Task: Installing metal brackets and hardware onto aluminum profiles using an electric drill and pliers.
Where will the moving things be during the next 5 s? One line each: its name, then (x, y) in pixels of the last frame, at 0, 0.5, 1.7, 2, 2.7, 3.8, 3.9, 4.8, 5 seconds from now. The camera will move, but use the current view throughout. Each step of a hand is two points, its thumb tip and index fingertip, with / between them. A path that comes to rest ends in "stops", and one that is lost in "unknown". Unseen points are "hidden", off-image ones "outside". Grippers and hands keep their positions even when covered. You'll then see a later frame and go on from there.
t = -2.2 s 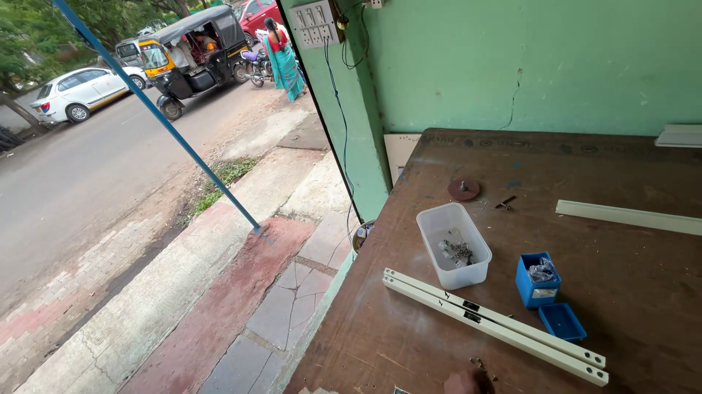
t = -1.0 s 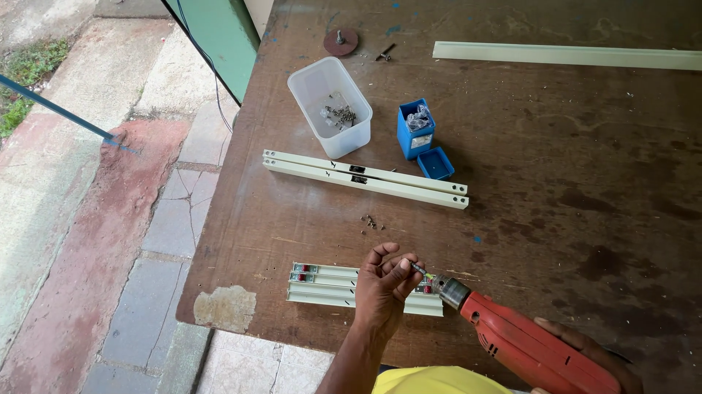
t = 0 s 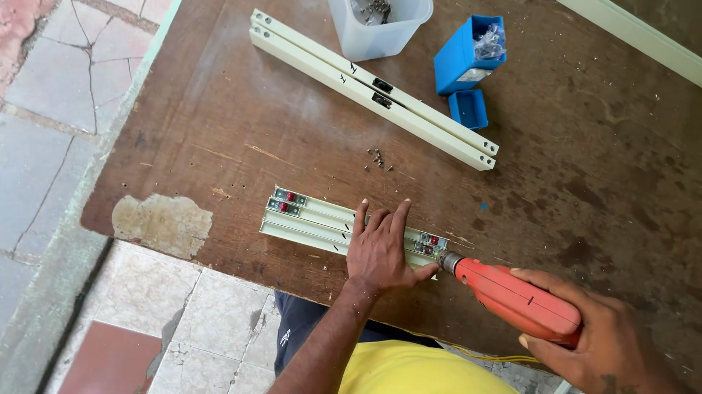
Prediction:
red electric drill: (516, 300) (508, 290) (495, 279) (487, 268) (551, 273) (495, 280) (500, 285) (551, 305) (549, 303)
short aluminum profiles with red rollers: (351, 233) (351, 233) (351, 233) (351, 233) (351, 233) (304, 219) (286, 216) (408, 248) (407, 247)
left hand: (438, 268)/(403, 197) (430, 265)/(401, 197) (396, 240)/(411, 196) (395, 243)/(410, 197) (406, 265)/(414, 200) (318, 161)/(251, 150) (309, 164)/(248, 139) (420, 249)/(429, 195) (373, 163)/(363, 152)
right hand: (526, 339)/(525, 272) (517, 328)/(513, 261) (521, 310)/(484, 249) (507, 298)/(476, 241) (563, 313)/(546, 245) (510, 269)/(491, 268) (518, 269)/(496, 270) (558, 345)/(566, 284) (558, 345)/(562, 286)

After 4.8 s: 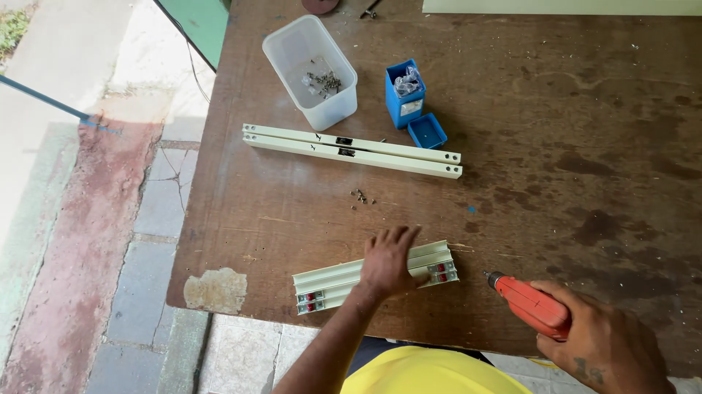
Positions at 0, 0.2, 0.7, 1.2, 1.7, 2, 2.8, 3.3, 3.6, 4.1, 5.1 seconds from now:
red electric drill: (532, 305) (531, 304) (529, 303) (535, 310) (535, 334) (531, 330) (542, 306) (519, 330) (514, 326) (501, 313) (499, 319)
small screw: hidden hidden hidden hidden (406, 262) (400, 263) (428, 258) (441, 288) (437, 283) hidden hidden
left hand: (411, 277)/(406, 227) (357, 212)/(347, 205) (357, 205)/(357, 200) (386, 203)/(384, 202) (394, 255)/(400, 256) (389, 258)/(397, 259) (405, 314)/(378, 244) (398, 301)/(380, 261) (399, 297)/(379, 257) (392, 302)/(380, 259) (385, 292)/(381, 259)
right hand: (544, 344)/(544, 282) (546, 345)/(543, 285) (548, 346)/(542, 286) (542, 346)/(548, 289) (548, 372)/(547, 309) (537, 363)/(529, 300) (557, 356)/(548, 280) (548, 369)/(521, 298) (542, 370)/(515, 296) (521, 356)/(509, 286) (516, 340)/(495, 285)

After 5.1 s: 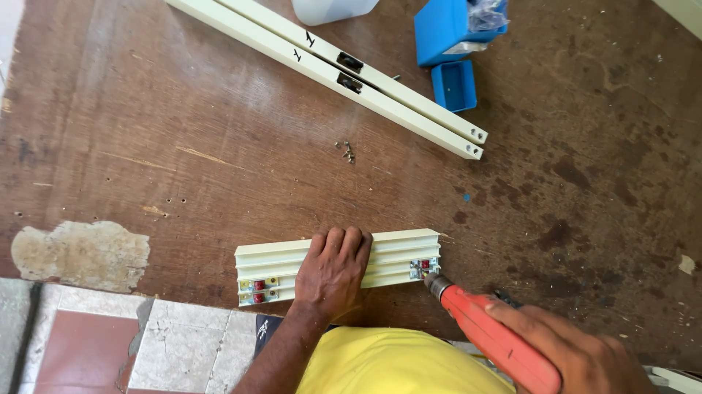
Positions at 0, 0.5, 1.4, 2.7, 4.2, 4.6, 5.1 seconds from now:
red electric drill: (496, 337) (486, 328) (482, 334) (540, 390) (555, 367) (529, 368) (519, 353)
small screw: hidden hidden hidden (418, 278) (454, 258) (445, 284) (438, 279)
left hand: (353, 274)/(357, 234) (357, 270)/(358, 232) (369, 283)/(363, 231) (411, 286)/(410, 239) (417, 302)/(430, 217) (390, 279)/(389, 219) (390, 279)/(389, 221)
right hand: (511, 363)/(500, 298) (509, 341)/(480, 291) (511, 373)/(485, 295) outside/(548, 354) outside/(574, 344) outside/(547, 342) (532, 393)/(534, 324)

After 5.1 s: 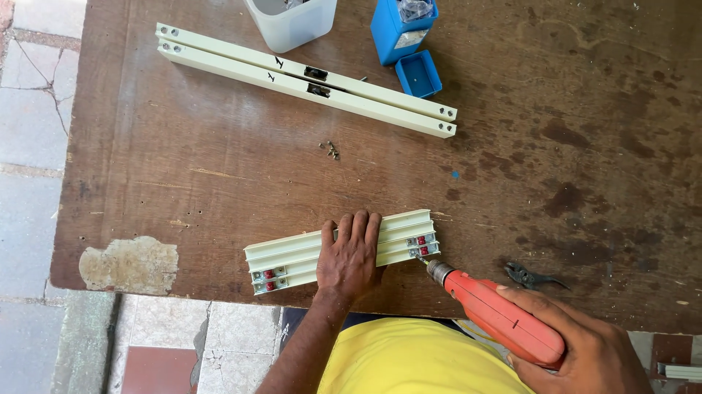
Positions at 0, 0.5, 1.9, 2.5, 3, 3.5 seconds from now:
red electric drill: (502, 316) (498, 312) (474, 300) (473, 295) (538, 270) (555, 200)
left hand: (383, 267)/(372, 213) (378, 267)/(373, 215) (375, 254)/(376, 219) (375, 254)/(377, 217) (381, 249)/(373, 211) (383, 292)/(364, 243)
right hand: (519, 353)/(512, 287) (508, 350)/(501, 281) (512, 306)/(486, 276) (495, 318)/(470, 262) (553, 313)/(541, 245) (578, 192)/(557, 176)

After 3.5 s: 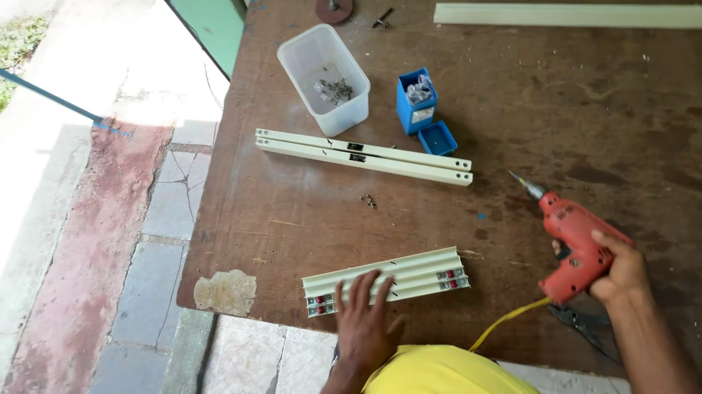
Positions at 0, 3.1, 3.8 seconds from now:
pair of long cream profiles with black latches: (361, 155) (323, 290) (328, 344)
right hand: (595, 232)/(579, 220) (421, 341)/(414, 305) outside

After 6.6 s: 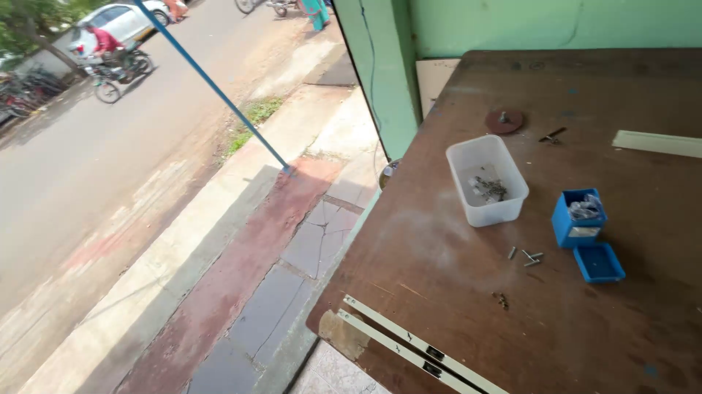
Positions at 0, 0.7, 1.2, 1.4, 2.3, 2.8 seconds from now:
left hand: outside/(582, 372) (493, 392)/(505, 358) stops
right hand: (651, 349)/(642, 342) outside outside outside outside outside

